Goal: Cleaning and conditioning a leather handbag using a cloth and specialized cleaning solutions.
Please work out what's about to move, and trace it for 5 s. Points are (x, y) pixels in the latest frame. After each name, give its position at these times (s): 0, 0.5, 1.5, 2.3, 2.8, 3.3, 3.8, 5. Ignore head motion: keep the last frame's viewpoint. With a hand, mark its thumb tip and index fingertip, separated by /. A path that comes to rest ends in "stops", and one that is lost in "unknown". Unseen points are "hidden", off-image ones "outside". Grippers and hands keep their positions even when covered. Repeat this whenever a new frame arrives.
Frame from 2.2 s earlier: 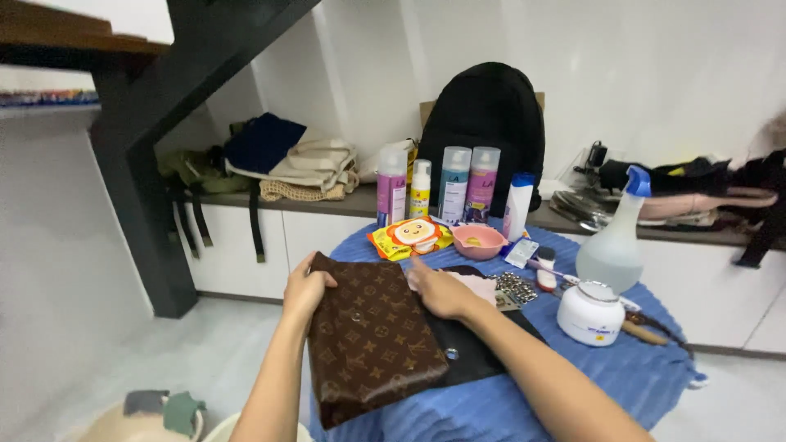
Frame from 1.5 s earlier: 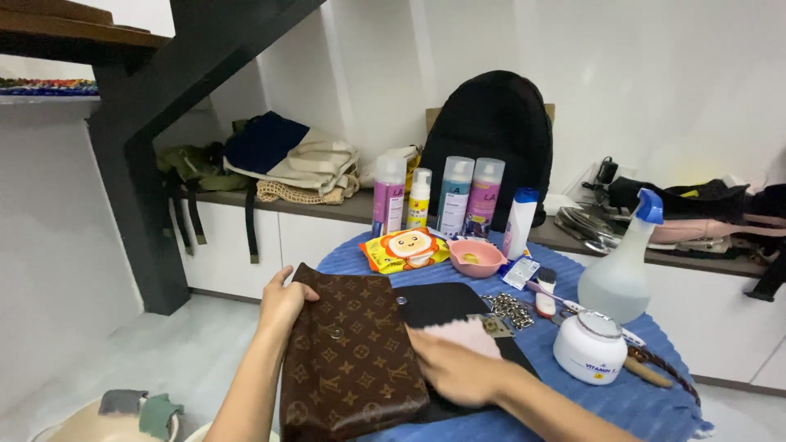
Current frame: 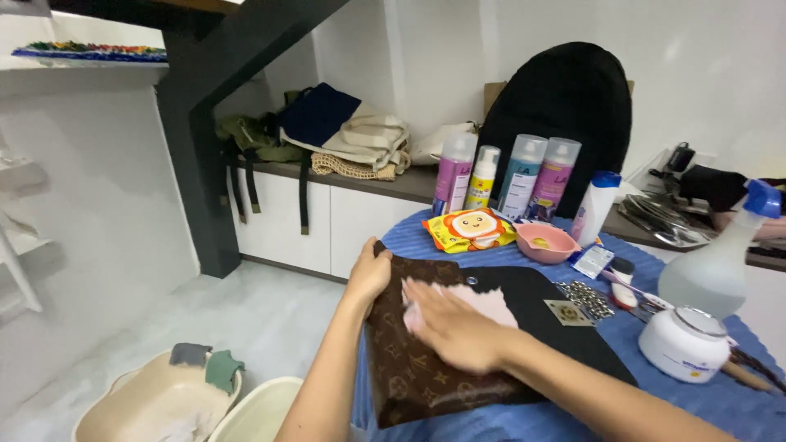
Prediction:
brown monogram leather handbag: (442, 341) (429, 329) (423, 306) (447, 292) (441, 321) (453, 341) (447, 332) (441, 335)
pink and grey cloth: (464, 311) (449, 319) (453, 369) (527, 341) (474, 305) (419, 261) (419, 406) (375, 302)
left hand: (386, 252)/(372, 241) (365, 233)/(376, 237) (351, 231)/(383, 245) (392, 212)/(397, 206) (402, 238)/(386, 224) (411, 220)/(427, 202) (439, 405)/(433, 402) (381, 324)/(376, 278)
right hand: (411, 317)/(404, 294) (386, 321)/(383, 286) (408, 435)/(368, 401) (507, 375)/(478, 322) (461, 244)/(442, 229) (471, 219)/(454, 198) (426, 268)/(418, 251) (404, 283)/(398, 252)

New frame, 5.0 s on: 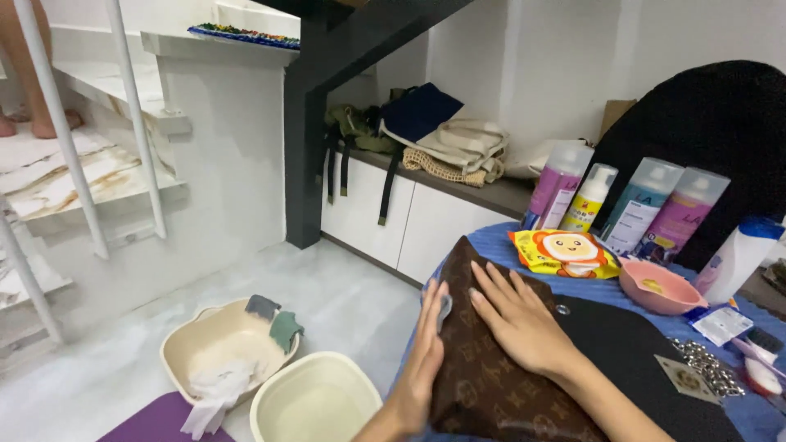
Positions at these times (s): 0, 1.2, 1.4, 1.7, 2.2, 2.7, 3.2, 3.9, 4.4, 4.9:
brown monogram leather handbag: (504, 362) (495, 299) (497, 298) (495, 298) (493, 300) (491, 298) (493, 300) (496, 301) (501, 294) (502, 293)
pink and grey cloth: (440, 307) (407, 314) (427, 324) (438, 364) (475, 365) (509, 381) (461, 357) (465, 341) (521, 374) (540, 346)
left hand: (442, 331)/(445, 284) (408, 320)/(413, 319) (437, 334)/(439, 328) (458, 375)/(445, 326) (467, 383)/(469, 366) (490, 389)/(496, 394) (440, 364)/(427, 367) (480, 383)/(493, 338) (475, 401)/(497, 397) (521, 371)/(560, 380)
right hand: (473, 296)/(472, 263) (522, 358)/(506, 332) (523, 359)/(508, 334) (520, 361)/(508, 336) (542, 327)/(518, 328) (539, 317)/(517, 322) (544, 317)/(519, 328) (535, 328)/(513, 327) (540, 322)/(517, 325) (583, 297)/(530, 303)

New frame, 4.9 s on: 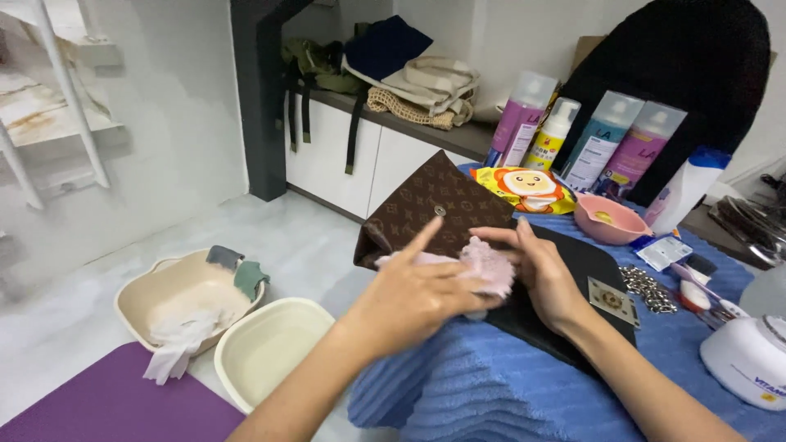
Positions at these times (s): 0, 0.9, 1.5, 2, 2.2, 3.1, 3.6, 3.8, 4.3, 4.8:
brown monogram leather handbag: (440, 221) (452, 217) (490, 275) (482, 298) (483, 297) (487, 292) (509, 287) (508, 294) (521, 298) (515, 296)
pink and grey cloth: (473, 270) (384, 168) (592, 338) (540, 222) (550, 209) (601, 204) (523, 214) hidden hidden hidden
left hand: (455, 294)/(489, 300) (428, 203)/(418, 157) (560, 391)/(554, 375) (569, 261)/(569, 239) (594, 226)/(570, 220) (649, 210)/(620, 217) (605, 206)/(595, 222) (598, 216)/(581, 229) (608, 209)/(579, 237) (576, 191)/(549, 216)
right hand: (518, 223)/(471, 233) (561, 203)/(517, 207) (575, 213)/(559, 212) (620, 218)/(563, 214) (616, 216)/(566, 211) (628, 213)/(592, 204) (605, 200)/(576, 204) (600, 205)/(564, 211) (602, 204)/(572, 206) (567, 236)/(562, 211)

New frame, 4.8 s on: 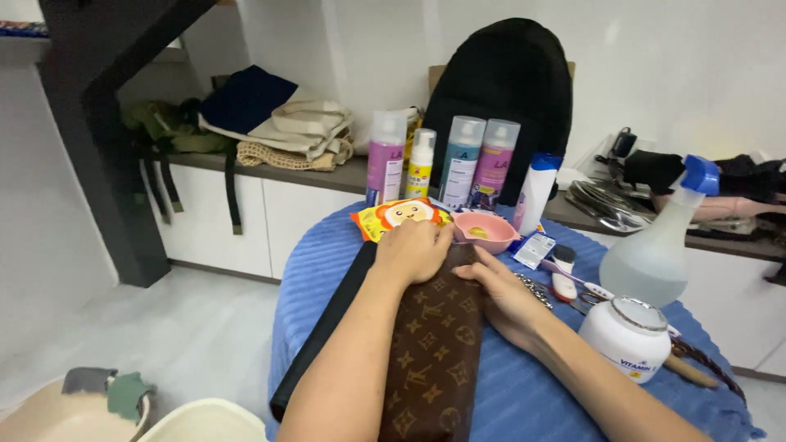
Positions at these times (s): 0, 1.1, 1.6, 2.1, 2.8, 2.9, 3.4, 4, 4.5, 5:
brown monogram leather handbag: (424, 344) (402, 351) (405, 351) (381, 350) (392, 355) (391, 353) (390, 357) (388, 353) (386, 342) (388, 336)
pink and grey cloth: hidden (387, 270) (368, 260) (346, 247) (330, 345) (329, 345) (389, 253) (396, 273) (435, 406) (453, 412)
left hand: (451, 227)/(437, 252) (423, 227)/(406, 252) (414, 212)/(398, 234) (364, 241)/(366, 241) (345, 438)/(347, 364) (336, 412)/(346, 362) (411, 251)/(402, 249) (421, 285)/(416, 278) (366, 413)/(445, 419) outside/(488, 402)
right hand: (454, 272)/(446, 245) (461, 276)/(449, 252) (460, 275)/(448, 251) (454, 274)/(444, 253) (457, 277)/(441, 260) stops

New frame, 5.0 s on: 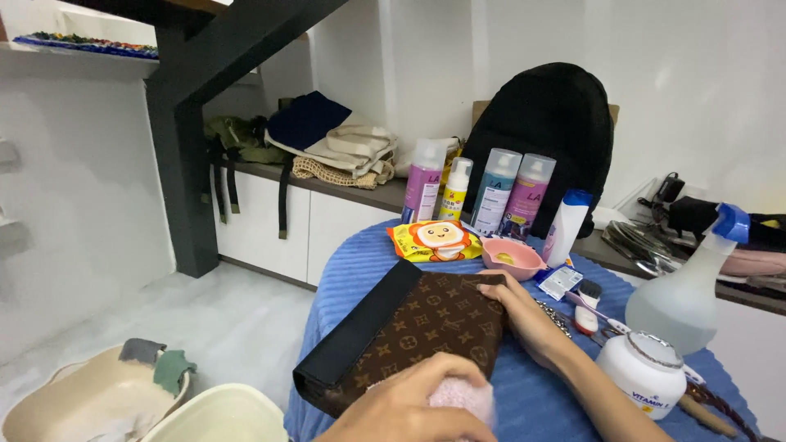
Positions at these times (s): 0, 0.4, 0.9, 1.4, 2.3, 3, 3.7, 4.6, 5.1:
brown monogram leather handbag: (411, 341) (412, 346) (413, 345) (409, 352) (413, 357) (421, 370) (406, 365) (406, 349) (409, 347)
pink and grey cloth: (462, 400) (457, 394) (437, 432) (444, 422) outside (368, 383) outside (347, 417) (311, 399)
left hand: (478, 436)/(494, 400) (464, 395)/(477, 393) outside/(476, 419) (427, 430)/(453, 423) (424, 437)/(465, 410) (365, 397)/(379, 391) outside outside/(384, 440) (315, 331)/(299, 351)
right hand: (482, 286)/(470, 279) (483, 289)/(472, 281) (481, 286)/(472, 279) (482, 286)/(472, 277) (484, 286)/(474, 278) (483, 287)/(473, 275) (487, 299)/(467, 277) (493, 291)/(489, 276) (542, 251)/(526, 256)

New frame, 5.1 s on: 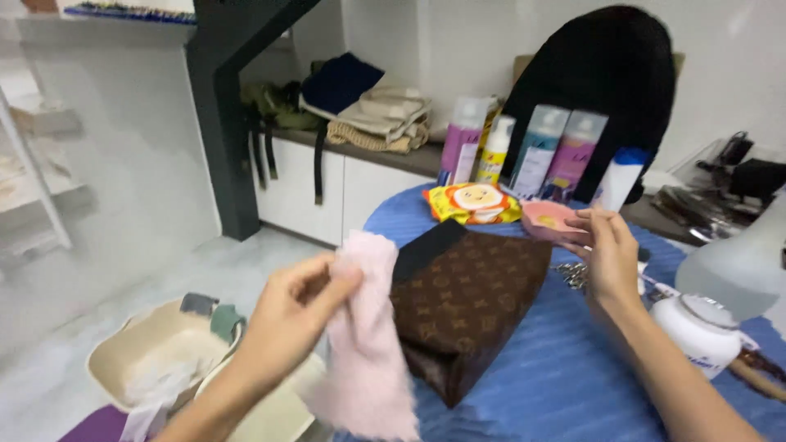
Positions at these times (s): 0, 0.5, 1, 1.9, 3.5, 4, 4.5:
brown monogram leather handbag: (461, 301) (461, 301) (439, 297) (464, 237) (460, 252) (456, 259) (449, 254)
pink and grey cloth: (365, 338) (575, 217) (508, 253) (556, 268) (571, 245) (464, 184) (411, 157)
left hand: (367, 277)/(352, 295) (485, 191)/(486, 181) (446, 248)/(413, 243) (506, 215)/(498, 163) (406, 174)/(399, 175) (404, 174)/(402, 186) (384, 176)/(398, 184)
right hand: (592, 209)/(573, 215) (611, 210)/(610, 208) (524, 246)/(502, 250) (547, 238)/(533, 247) (586, 251)/(568, 206) (466, 218)/(457, 162) (401, 175)/(425, 167)

